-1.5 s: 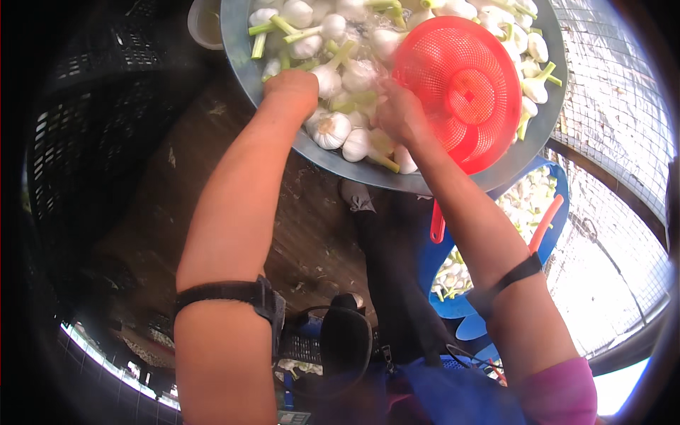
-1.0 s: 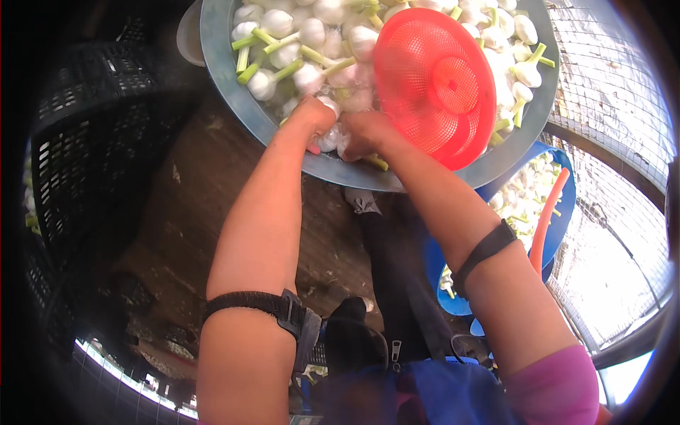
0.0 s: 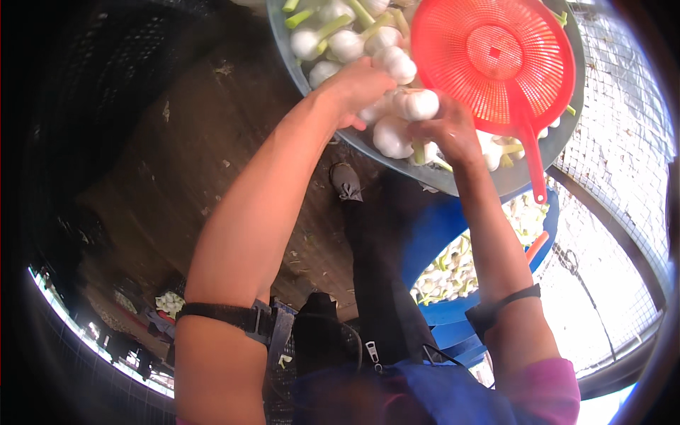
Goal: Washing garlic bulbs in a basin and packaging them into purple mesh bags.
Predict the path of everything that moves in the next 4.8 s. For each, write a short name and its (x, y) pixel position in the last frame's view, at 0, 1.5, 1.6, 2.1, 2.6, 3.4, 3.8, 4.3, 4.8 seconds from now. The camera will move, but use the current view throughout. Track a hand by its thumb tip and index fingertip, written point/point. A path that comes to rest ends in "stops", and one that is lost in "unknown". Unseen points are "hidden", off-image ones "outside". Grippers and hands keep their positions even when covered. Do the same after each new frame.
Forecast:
bunch of garlic bulbs: (407, 120) (254, 353) (256, 354) (254, 386) hidden hidden hidden hidden hidden
handful of garlic bulbs: (393, 70) (244, 359) (244, 359) hidden hidden hidden hidden hidden hidden
single garlic bulb: hidden hidden hidden hidden (243, 343) (244, 390) hidden hidden hidden
left hand: (395, 83)/(380, 75) (288, 352)/(290, 345) (330, 349)/(332, 349) (400, 367)/(403, 365) (395, 371)/(399, 366) (375, 378)/(376, 374) (381, 372)/(384, 367) (341, 384)/(343, 379) (350, 381)/(352, 376)
right hand: (414, 130)/(412, 105) (256, 355)/(246, 350) (257, 357)/(247, 350) (258, 387)/(248, 383) (248, 345)/(242, 341) (244, 388)/(235, 383) (262, 360)/(259, 353) unknown

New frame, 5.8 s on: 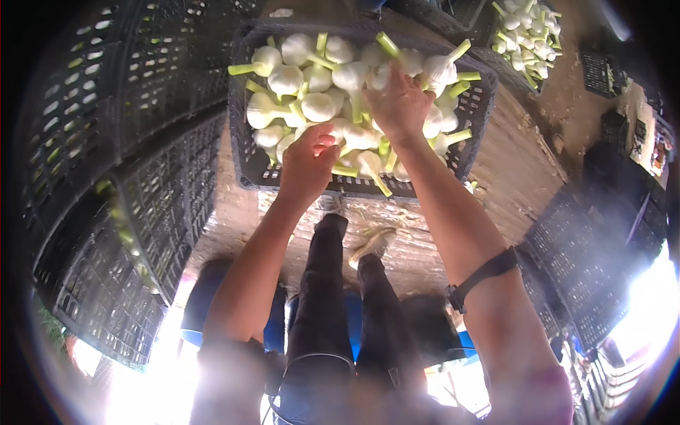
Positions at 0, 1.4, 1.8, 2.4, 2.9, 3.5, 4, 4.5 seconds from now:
left hand: (336, 149)/(328, 128) (362, 255)/(351, 257) (353, 250)/(350, 230) (322, 220)/(318, 218) (378, 285)/(373, 284) (562, 78)/(549, 76) unknown
right hand: (370, 94)/(394, 67) (469, 121)/(481, 110) (449, 111)/(453, 102) (486, 31)/(481, 26) (427, 18)/(426, 20) (600, 142)/(595, 151) (600, 300)/(588, 289) (485, 78)/(489, 80)

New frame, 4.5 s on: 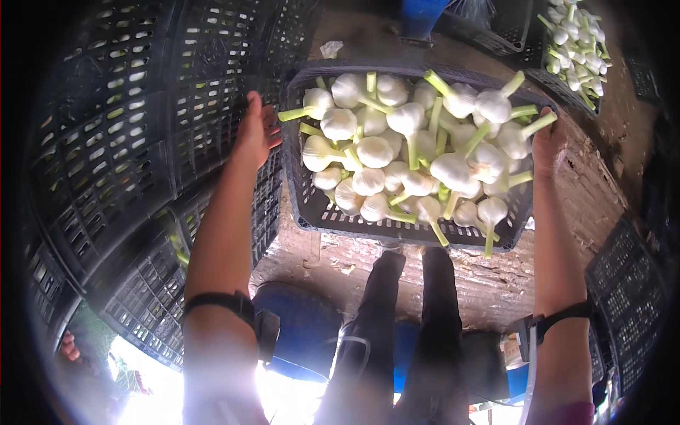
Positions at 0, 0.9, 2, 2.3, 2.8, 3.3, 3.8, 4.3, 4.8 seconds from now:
purple mesh bag of garlic: (412, 151) (405, 148) (409, 158) (411, 156) (412, 168) (440, 160) (457, 156) (450, 158) (497, 165)
white plastic zip tie: hidden (623, 300) (612, 365) (608, 384) (584, 327) (613, 336) (604, 333) (572, 358) (605, 347)
left hand: (256, 95)/(270, 108) (260, 67)/(268, 66) (282, 205)/(285, 202) (286, 208)/(283, 213) (289, 213)/(278, 219) (375, 200)/(374, 185) (538, 103)/(524, 82) (540, 75)/(534, 81) (478, 233)/(483, 222)
right hand: (546, 109)/(550, 110) (538, 117)/(548, 124) (514, 238)/(514, 220) (512, 236)/(513, 224) (528, 252)/(528, 253) (534, 233)/(534, 232) (547, 126)/(534, 127) (530, 111)/(529, 110) (538, 219)/(546, 204)

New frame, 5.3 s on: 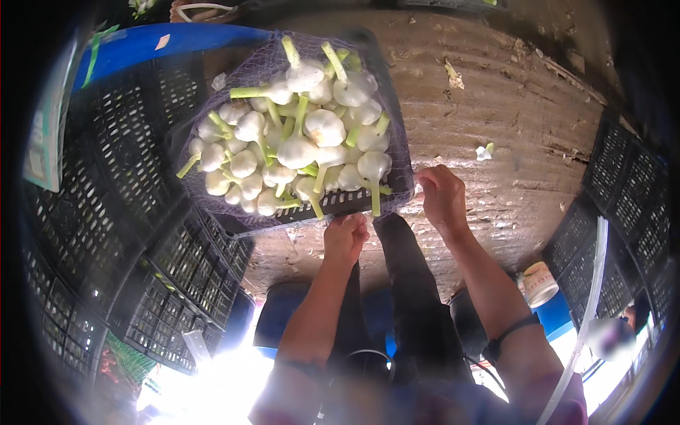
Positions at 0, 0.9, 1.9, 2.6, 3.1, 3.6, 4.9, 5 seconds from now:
purple mesh bag of garlic: (292, 136) (288, 143) (308, 136) (292, 142) (291, 139) (295, 130) stops
white plastic zip tie: (589, 317) (529, 412) outside (496, 327) (469, 336) (489, 334) (479, 316) (481, 313)
left hand: (358, 216)/(358, 215) (299, 304)/(298, 295) (315, 392)/(313, 389) (202, 231)/(193, 223) (201, 206)/(193, 192) (208, 192)/(178, 167) (379, 136)/(375, 129) (377, 135)/(373, 129)
right hand: (423, 181)/(419, 177) (355, 84)/(368, 79) (370, 176)/(352, 159) (388, 136)/(388, 135) (386, 132)/(389, 132) (466, 114)/(479, 84) (429, 95)/(417, 96) (429, 95)/(416, 96)

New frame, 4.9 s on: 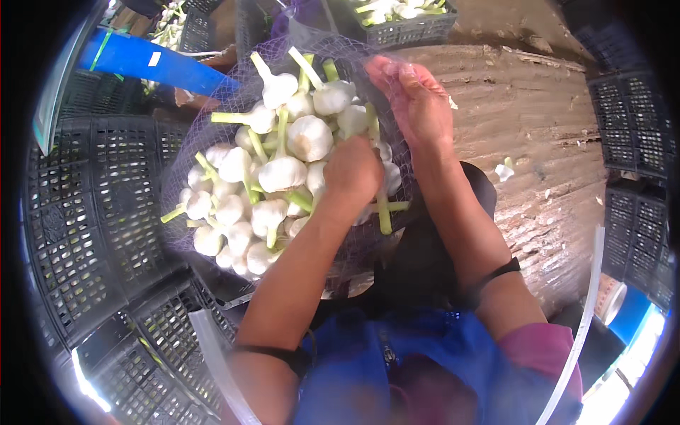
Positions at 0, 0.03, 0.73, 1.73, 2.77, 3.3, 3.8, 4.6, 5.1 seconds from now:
purple mesh bag of garlic: (287, 165) (288, 163) (292, 165) (260, 181) (217, 228) (241, 221) (204, 264) (230, 220) (236, 211)
white plastic zip tie: (584, 324) (586, 318) (580, 302) (551, 180) (563, 409) (573, 372) (544, 371) (413, 332) (639, 295)
left hand: (376, 154)/(371, 150) (375, 154)/(370, 151) (364, 156)/(365, 144) (215, 263)/(181, 242) (162, 241)/(170, 234) (148, 233)/(157, 232) (114, 274)/(118, 271) (205, 298)/(185, 264) (266, 281)/(265, 275)
right hand: (404, 66)/(391, 69) (404, 67)/(391, 69) (403, 73)/(390, 74) (380, 79)/(370, 74) (320, 15)/(296, 25) (392, 33)/(371, 42) (386, 23)/(362, 34) (235, 116)/(240, 123) (264, 158)/(263, 163)

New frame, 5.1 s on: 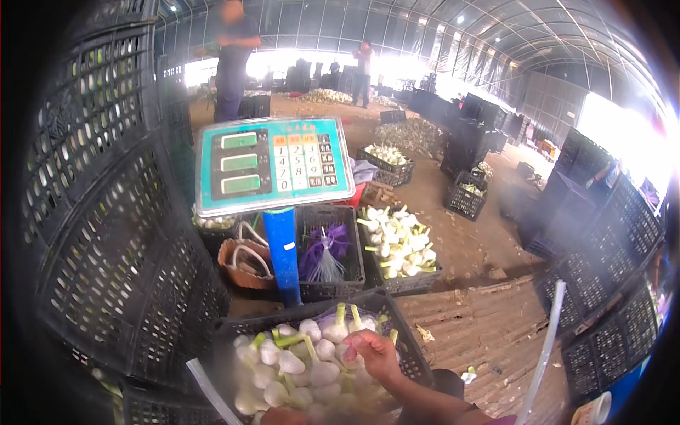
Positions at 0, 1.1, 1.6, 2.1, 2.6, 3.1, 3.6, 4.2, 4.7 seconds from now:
purple mesh bag of garlic: (310, 367) (312, 356) (308, 359) (303, 364) (289, 377) (280, 378) (275, 379) (287, 375) (292, 375)
white plastic zip tie: (547, 348) (542, 342) (544, 346) (541, 348) (475, 378) (451, 385) (424, 389) (461, 367) (486, 391)
left hand: (307, 421)/(307, 417) (293, 379)/(296, 379) (241, 357)/(195, 321) (301, 391)/(309, 385) (268, 422)/(220, 379) (331, 387)/(300, 354) (334, 374)/(322, 346) (318, 364)/(323, 362) (305, 377)/(291, 346)
right hand: (355, 340)/(346, 344) (312, 395)/(308, 373) (304, 384)/(298, 377) (313, 386)/(297, 383) (309, 377)/(305, 376) (314, 385)/(304, 383) (311, 389)/(305, 388) (349, 389)/(341, 356) (302, 367)/(292, 355)

